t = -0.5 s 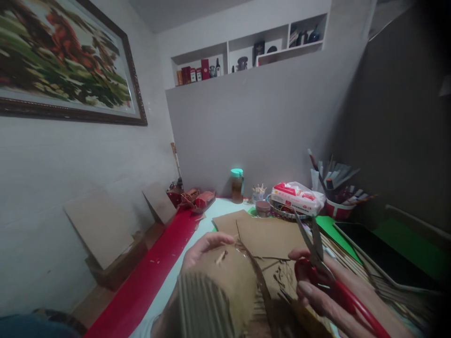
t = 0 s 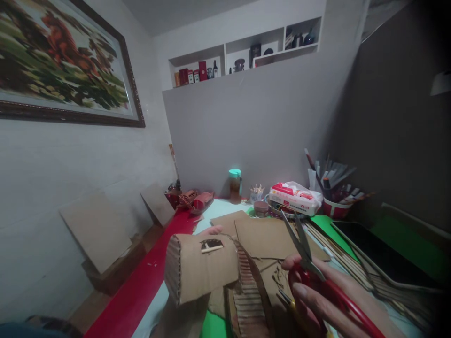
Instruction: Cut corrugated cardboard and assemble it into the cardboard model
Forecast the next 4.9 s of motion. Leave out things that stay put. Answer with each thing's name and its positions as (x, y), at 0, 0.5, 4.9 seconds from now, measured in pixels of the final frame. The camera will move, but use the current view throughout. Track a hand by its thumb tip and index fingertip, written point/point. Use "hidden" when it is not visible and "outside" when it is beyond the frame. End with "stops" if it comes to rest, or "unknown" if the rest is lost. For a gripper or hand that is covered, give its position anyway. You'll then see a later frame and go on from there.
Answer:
red-handled scissors: (307, 272) (293, 276) hidden
arched cardboard boat cabin: (225, 276) (235, 260) (248, 290)

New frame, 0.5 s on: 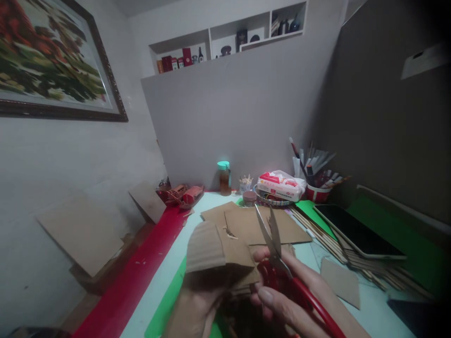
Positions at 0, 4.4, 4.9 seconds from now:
arched cardboard boat cabin: (217, 257) (229, 286) (221, 276)
left hand: (293, 259)/(296, 239) (282, 286)/(280, 258) unknown

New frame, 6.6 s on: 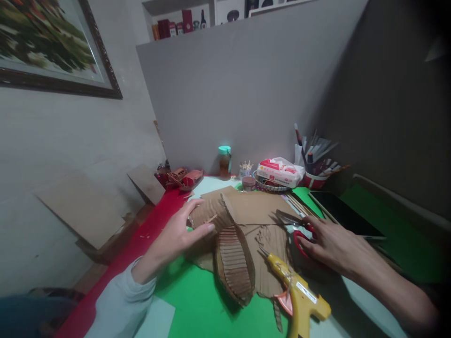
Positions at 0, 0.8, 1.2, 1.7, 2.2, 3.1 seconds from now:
red-handled scissors: (302, 228) (314, 242) stops
arched cardboard boat cabin: (210, 216) (233, 265) (231, 261) (235, 254) (235, 251) (233, 248)
corrugated cardboard boat hull: (234, 264) (234, 264) (234, 264) (234, 264) (234, 264) (237, 276)
left hand: (278, 220)/(272, 202) (294, 280)/(297, 226) (288, 254)/(292, 221) (292, 241)/(296, 224) (287, 237)/(291, 225) (285, 235)/(284, 217)
right hand: (365, 231)/(370, 229) (313, 279)/(302, 237) (311, 279)/(297, 236) (313, 263)/(305, 236) (315, 263)/(298, 248) (315, 259)/(297, 248)

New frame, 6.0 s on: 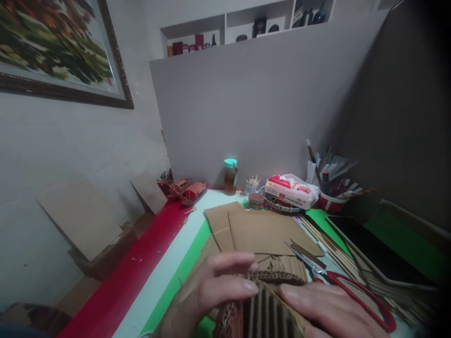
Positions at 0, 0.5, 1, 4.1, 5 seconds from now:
arched cardboard boat cabin: hidden hidden (279, 320) (229, 266) (227, 329)
corrugated cardboard boat hull: hidden hidden (237, 306) (235, 303) outside

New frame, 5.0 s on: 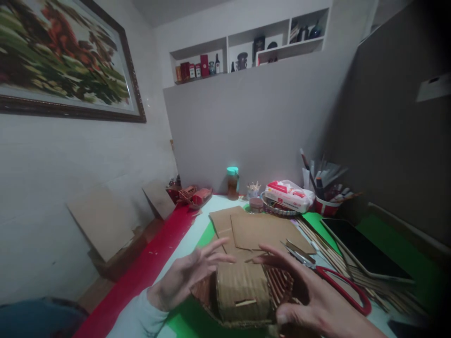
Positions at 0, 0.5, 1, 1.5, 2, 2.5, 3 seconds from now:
arched cardboard boat cabin: (242, 292) (235, 277) (247, 284) (247, 293) (249, 291) (251, 295) (243, 302)
corrugated cardboard boat hull: (243, 320) (223, 299) (239, 311) (241, 332) (244, 328) (240, 308) (233, 311)
left hand: (265, 241)/(293, 241) (273, 261)/(287, 249) (292, 291)/(294, 257) (292, 279)/(297, 258) (291, 278)/(295, 254) (296, 281)/(300, 261) (295, 284)/(298, 259)
right hand: (337, 311)/(324, 247) (326, 262)/(322, 239) (325, 279)/(321, 254) (315, 275)/(315, 265) (307, 289)/(316, 246) (312, 300)/(306, 251) (309, 314)/(307, 258)

